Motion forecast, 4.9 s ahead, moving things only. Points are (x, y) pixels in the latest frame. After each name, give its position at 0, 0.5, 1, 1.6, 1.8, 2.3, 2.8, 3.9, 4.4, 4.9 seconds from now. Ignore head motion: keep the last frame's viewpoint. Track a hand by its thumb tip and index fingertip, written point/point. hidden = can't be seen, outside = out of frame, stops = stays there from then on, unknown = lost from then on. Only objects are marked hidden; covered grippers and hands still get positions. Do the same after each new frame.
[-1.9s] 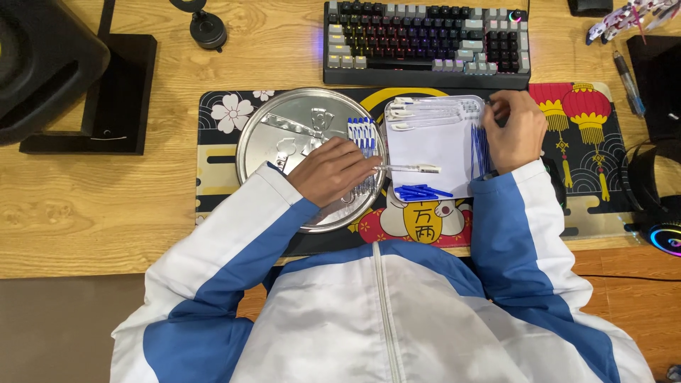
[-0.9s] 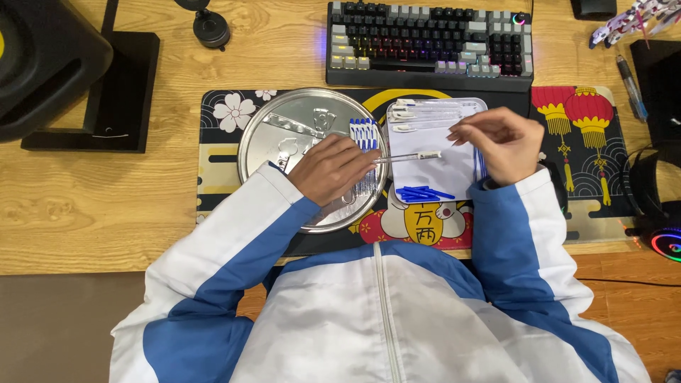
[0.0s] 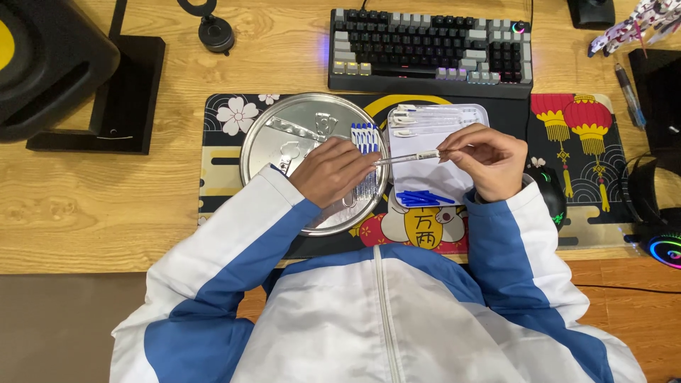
thin blue ink refill: hidden hidden hidden hidden hidden hidden hidden (481, 148) (491, 120) (476, 124)
right hand: (446, 152)/(451, 149) (438, 155)/(444, 152) (431, 162)/(435, 154) (428, 160)/(431, 154) (428, 163)/(425, 142) (458, 144)/(461, 141) (469, 154)/(478, 156) (487, 146)/(492, 149) (492, 123)/(495, 118) (480, 122)/(473, 116)

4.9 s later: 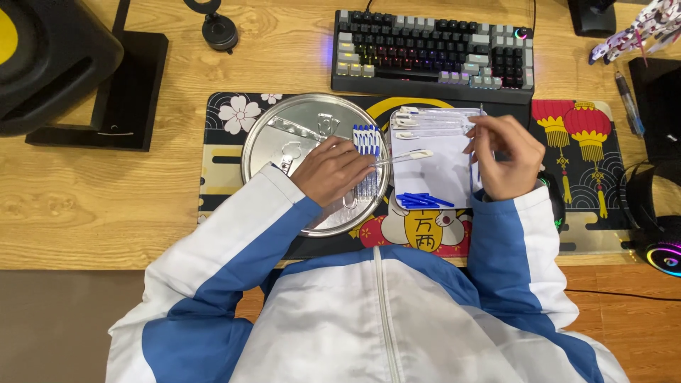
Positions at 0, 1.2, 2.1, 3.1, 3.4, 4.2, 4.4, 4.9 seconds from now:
thin blue ink refill: (479, 128) (482, 151) (449, 159) (397, 161) stops
right hand: (482, 126)/(476, 119) (446, 152)/(442, 152) (424, 178)/(419, 157) (416, 196)/(408, 194) (415, 198)/(406, 192) stops

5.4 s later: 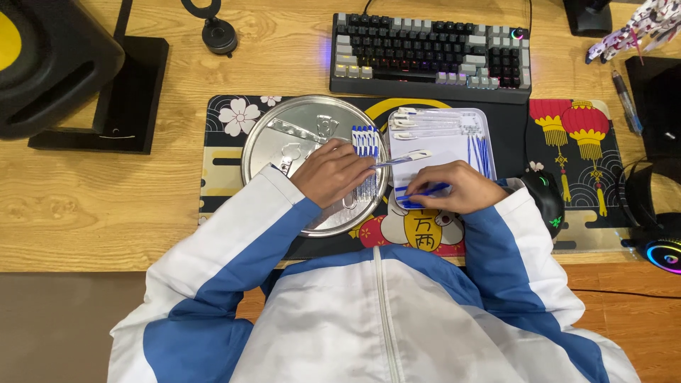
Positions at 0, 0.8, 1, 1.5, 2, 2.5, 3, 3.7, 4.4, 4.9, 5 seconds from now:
blue plastic pen plunger: (430, 191) (435, 183) (434, 173) (447, 158) (442, 149) (449, 143) (457, 149) (453, 148) (441, 154) (455, 144) (452, 148)
right hand: (415, 201)/(407, 195) (424, 187)/(415, 175) (427, 177)/(425, 170) (445, 148)/(433, 155) (436, 154)/(434, 147) (462, 138)/(445, 140) (477, 144)/(459, 146) (472, 141)/(453, 144) (454, 146)/(443, 148) (472, 139)/(456, 138) (466, 142)/(453, 143)

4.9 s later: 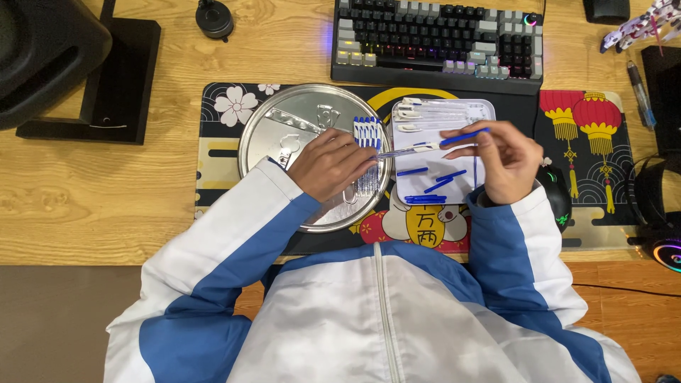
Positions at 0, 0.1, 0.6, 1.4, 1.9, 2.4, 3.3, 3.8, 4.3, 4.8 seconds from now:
clear pen barrel with white clip: (405, 151) (405, 155) (403, 151) (405, 154) (406, 154) (407, 165) (409, 172) (411, 175) stops
blue plastic pen plunger: (464, 137) (461, 141) (459, 147) (461, 144) (452, 153) (446, 172) (439, 179) (441, 179) (436, 188) (437, 190)
left hand: (373, 160)/(374, 154) (372, 159)/(373, 154) (370, 154)/(372, 147) (372, 158)/(373, 152) (372, 157)/(376, 149) (373, 160)/(379, 152) (375, 166)/(382, 157) (377, 176)/(385, 168) (376, 169)/(384, 159) (377, 171)/(388, 160)
right hand: (482, 133)/(465, 131) (476, 135)/(462, 136) (461, 147)/(455, 144) (465, 141)/(456, 139) (448, 158)/(441, 148) (460, 178)/(420, 162) (418, 189)/(403, 166) (420, 184)/(405, 169) (441, 190)/(402, 173) (421, 208)/(403, 174)

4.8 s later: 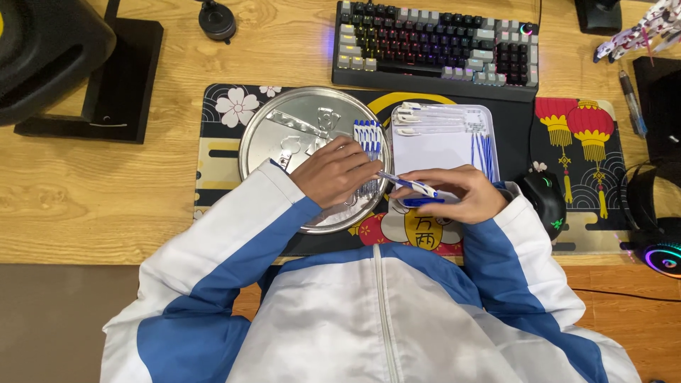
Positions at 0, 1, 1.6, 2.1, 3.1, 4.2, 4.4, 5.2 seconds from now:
clear pen barrel with white clip: (406, 183) (347, 127) (352, 147) (355, 138) stops
clear pen barrel with white clip: (430, 130) (430, 130) (430, 130) (430, 130) (430, 130) (432, 148) (444, 141) (426, 185)
blue plastic pen plunger: (434, 194) (357, 101) (349, 120) stops
left hand: (375, 174)/(386, 164) (348, 152)/(344, 135) (356, 167)/(345, 141) (357, 164)/(347, 148) (355, 162)/(348, 144) (350, 157)/(357, 139) (349, 156)/(359, 137) (382, 181)/(394, 162)
right hand: (419, 211)/(402, 177) (421, 167)/(414, 130) (424, 167)/(406, 141) (431, 153)/(420, 143) (462, 135)/(460, 131) (442, 156)/(444, 148) (445, 147)/(446, 141) (405, 187)/(403, 181)

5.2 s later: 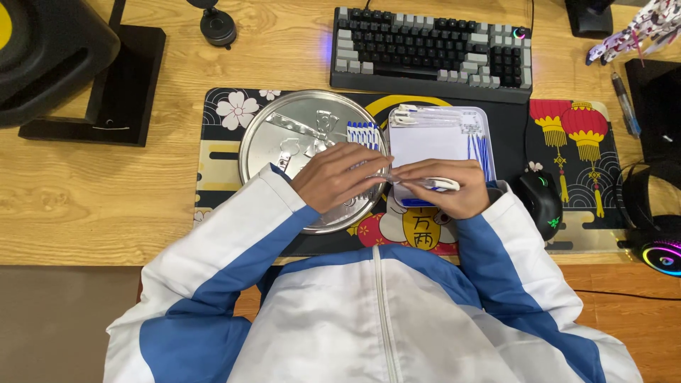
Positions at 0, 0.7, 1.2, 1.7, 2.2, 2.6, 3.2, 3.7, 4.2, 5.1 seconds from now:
clear pen barrel with white clip: (421, 182) (396, 154) (407, 162) (408, 164) (408, 166) (405, 164) (401, 152) (402, 152) (402, 150) (401, 156)
small metal spring: hidden hidden hidden (468, 126) (471, 125) (465, 122) (441, 143) (442, 142) (440, 142) hidden
left hand: (380, 180)/(391, 162) (375, 174)/(383, 159) (373, 170)/(383, 158) (375, 172)/(388, 159) (373, 174)/(386, 160) (372, 172)/(384, 158) (366, 164)/(377, 149) stops
right hand: (402, 186)/(400, 180) (451, 131)/(450, 127) (475, 126)/(483, 117) (473, 133)/(474, 125) (475, 128)/(480, 122) (463, 125)/(469, 115) (446, 140)/(449, 137) (447, 142)/(448, 138) (450, 145)/(453, 137) (440, 147)/(441, 136)

